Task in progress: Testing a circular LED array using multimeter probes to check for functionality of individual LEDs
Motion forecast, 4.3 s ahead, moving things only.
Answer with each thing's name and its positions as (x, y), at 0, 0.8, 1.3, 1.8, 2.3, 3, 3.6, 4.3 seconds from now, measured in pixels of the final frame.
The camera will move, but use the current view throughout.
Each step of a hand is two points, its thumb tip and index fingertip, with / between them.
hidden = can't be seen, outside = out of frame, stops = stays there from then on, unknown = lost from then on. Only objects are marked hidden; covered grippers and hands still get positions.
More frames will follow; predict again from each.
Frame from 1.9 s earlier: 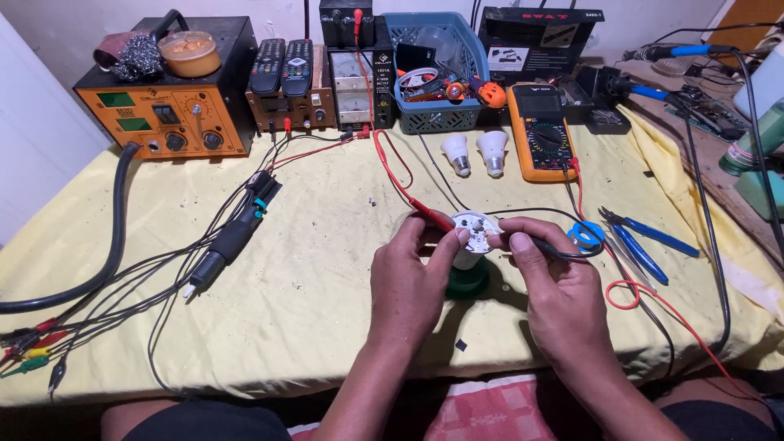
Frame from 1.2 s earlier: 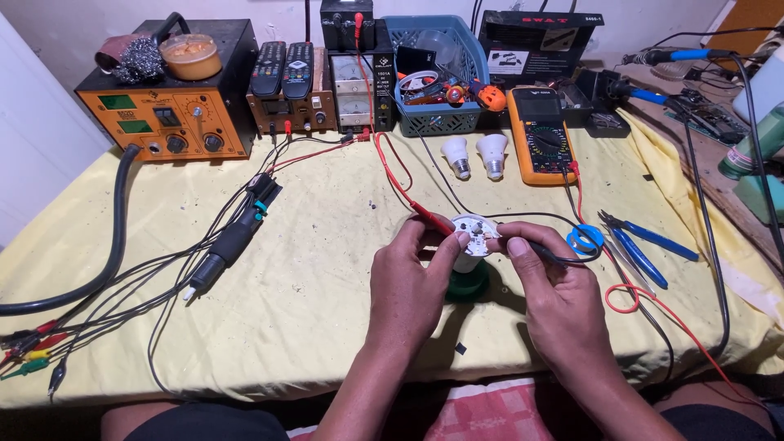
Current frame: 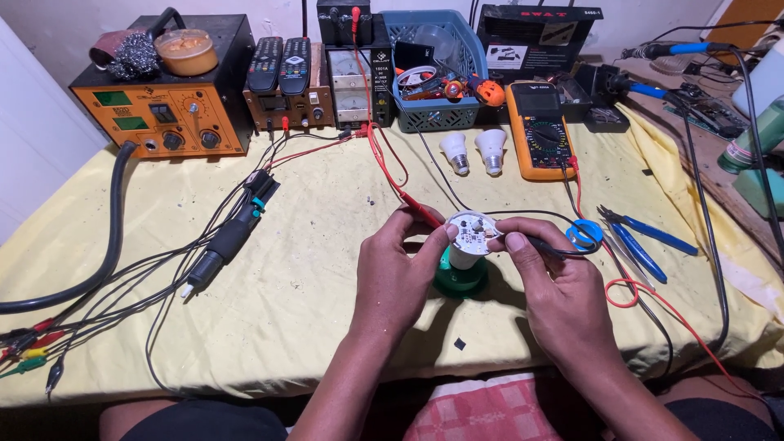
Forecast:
black multimeter probe: (537, 243) (548, 228) (538, 237) (536, 238) (537, 239) (534, 239) (538, 245) (523, 251)
left hand: (451, 226)/(444, 230) (460, 235)/(453, 236) (463, 234)/(455, 235) (462, 233)/(455, 238) (464, 235)/(458, 236) (460, 233)/(454, 234) (458, 233)/(453, 233) (451, 225)/(446, 226)
right hand: (512, 235)/(496, 226) (519, 221)/(504, 212) (527, 225)/(501, 235) (526, 226)/(502, 236) (525, 228)/(504, 237) (520, 228)/(502, 237) (510, 242)/(502, 226) (494, 260)/(489, 229)

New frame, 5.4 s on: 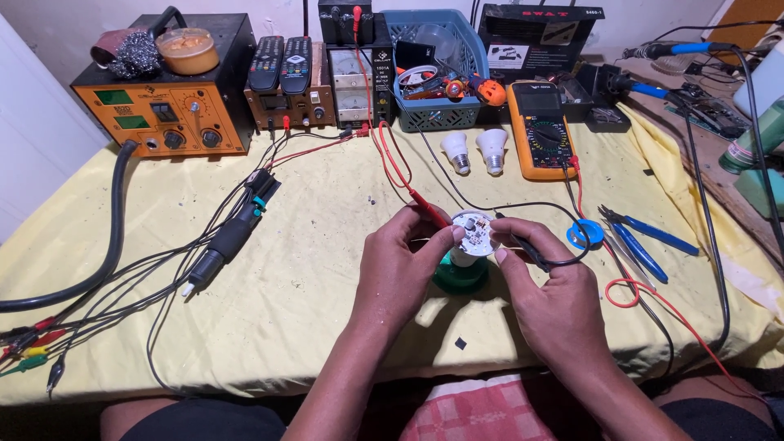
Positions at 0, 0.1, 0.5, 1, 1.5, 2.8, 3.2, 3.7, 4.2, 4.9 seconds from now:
black multimeter probe: (527, 247) (527, 247) (536, 238) (539, 243) (536, 246) (534, 238) (534, 247) (533, 246) (559, 240) (537, 244)
left hand: (459, 229)/(454, 228) (458, 230)/(453, 229) (461, 231)/(458, 231) (462, 230)/(457, 230) (463, 228)/(456, 231) (463, 224)/(454, 231) (460, 226)/(453, 232) (458, 226)/(450, 236) (460, 226)/(453, 230) (453, 212)/(449, 213)
right hand: (499, 250)/(491, 225) (500, 251)/(491, 226) (512, 236)/(501, 210) (528, 230)/(502, 235) (526, 232)/(499, 237) (526, 224)/(497, 233) (521, 237)/(496, 242) (519, 235)/(495, 240) (536, 228)/(519, 217) (498, 251)/(498, 225)

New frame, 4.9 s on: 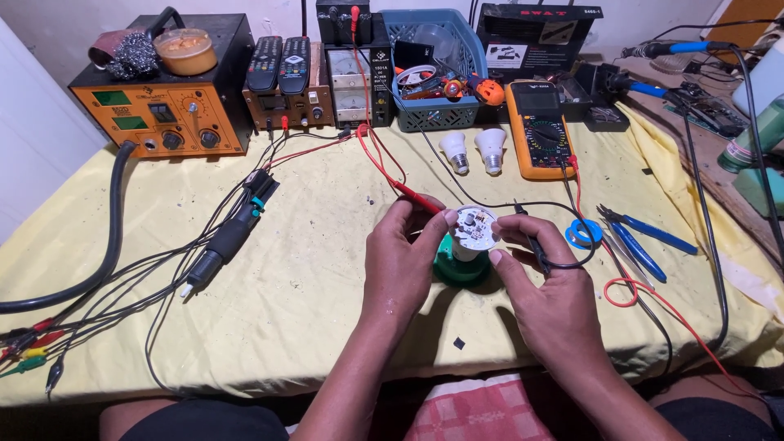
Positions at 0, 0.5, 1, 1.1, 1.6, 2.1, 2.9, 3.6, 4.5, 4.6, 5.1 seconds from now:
red multimeter probe: (421, 201) (422, 201) (429, 206) stops
black multimeter probe: (534, 244) (534, 233) (532, 224) (538, 220) (535, 232) (532, 235) (533, 235) stops
left hand: (450, 213)/(446, 214) (447, 214)/(444, 217) (463, 222)/(451, 214) (464, 224)/(453, 215) (467, 225)/(455, 215) (465, 226)/(454, 217) (464, 228)/(456, 217) (463, 225)/(455, 214) (460, 222)/(456, 227) stops
right hand: (495, 251)/(495, 225) (514, 239)/(499, 211) (517, 224)/(499, 195) (522, 219)/(507, 193) (532, 217)/(505, 226) (526, 219)/(499, 228) (529, 219)/(500, 229) (530, 218)/(503, 227) (528, 220)/(498, 234) (527, 221)/(499, 233) (536, 217)/(504, 226)

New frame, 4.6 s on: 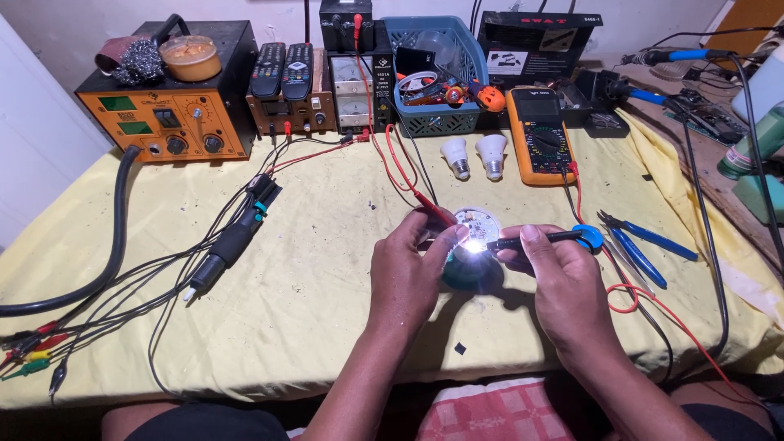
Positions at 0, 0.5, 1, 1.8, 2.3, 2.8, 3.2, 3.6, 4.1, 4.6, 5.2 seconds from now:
black multimeter probe: (534, 239) (538, 238) (532, 240) (533, 231) (541, 218) (537, 240) stops
left hand: (460, 228)/(455, 233) (460, 228)/(455, 233) (460, 226)/(455, 232) (456, 214)/(448, 213) (461, 225)/(450, 217) (465, 228)/(455, 217) (468, 228)/(457, 216) (467, 227)/(458, 220) (468, 228)/(460, 219) (459, 234)/(453, 223) (457, 235)/(452, 224)
right hand: (527, 227)/(499, 239) (535, 224)/(504, 232) (491, 252)/(500, 221) (503, 242)/(502, 209) (525, 215)/(516, 194) (528, 233)/(507, 234) stops

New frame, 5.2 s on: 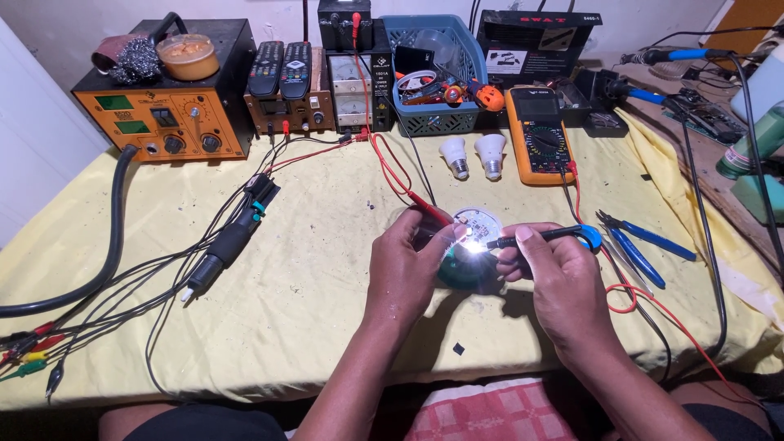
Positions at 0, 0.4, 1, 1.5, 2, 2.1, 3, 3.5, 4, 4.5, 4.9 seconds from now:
black multimeter probe: (533, 236) (534, 237) (534, 241) (532, 236) (532, 235) (532, 235) (531, 228) (532, 228) (529, 223) (529, 218) (559, 215)
left hand: (456, 234)/(451, 224) (457, 233)/(450, 224) (461, 226)/(453, 232) (462, 227)/(453, 233) (448, 215)/(444, 217) (449, 215)/(444, 219) (453, 221)/(444, 219) (456, 223)/(445, 221) (453, 221)/(444, 218) (462, 222)/(452, 216) (471, 225)/(462, 217)
right hand: (525, 229)/(505, 234) (524, 229)/(505, 233) (485, 259)/(504, 219) (475, 254)/(504, 211) (480, 253)/(501, 210) (479, 252)/(501, 210) (483, 250)/(501, 202) (484, 251)/(502, 204) (485, 247)/(498, 199) (490, 243)/(496, 193) (555, 201)/(531, 198)

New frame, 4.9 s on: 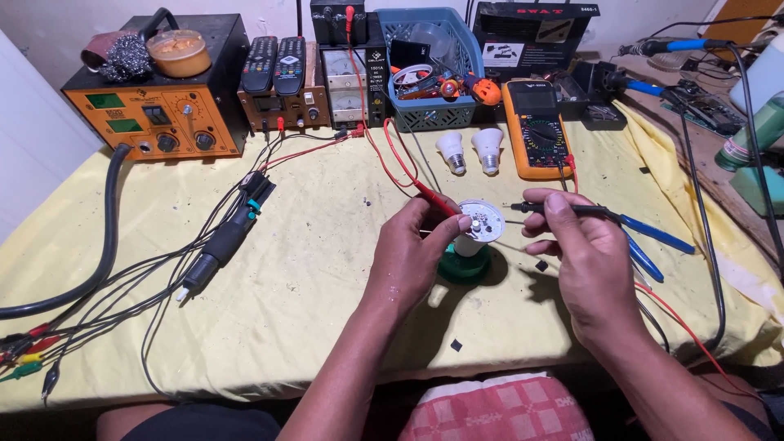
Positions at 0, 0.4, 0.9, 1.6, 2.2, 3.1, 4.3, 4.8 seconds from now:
black multimeter probe: (556, 209) (539, 224) (533, 225) (531, 226) (525, 227) (526, 224) (543, 218) (531, 222)
left hand: (467, 221)/(458, 213) (463, 223)/(453, 217) (457, 225)/(448, 216) (453, 222)/(446, 216) (461, 221)/(451, 217) (451, 216)/(444, 213) stops
right hand: (552, 196)/(528, 193) (535, 209)/(510, 221) (527, 212)/(505, 224) (525, 211)/(501, 224) (478, 250)/(496, 206) (481, 246)/(496, 202) (540, 199)/(510, 209) (522, 207)/(497, 219)

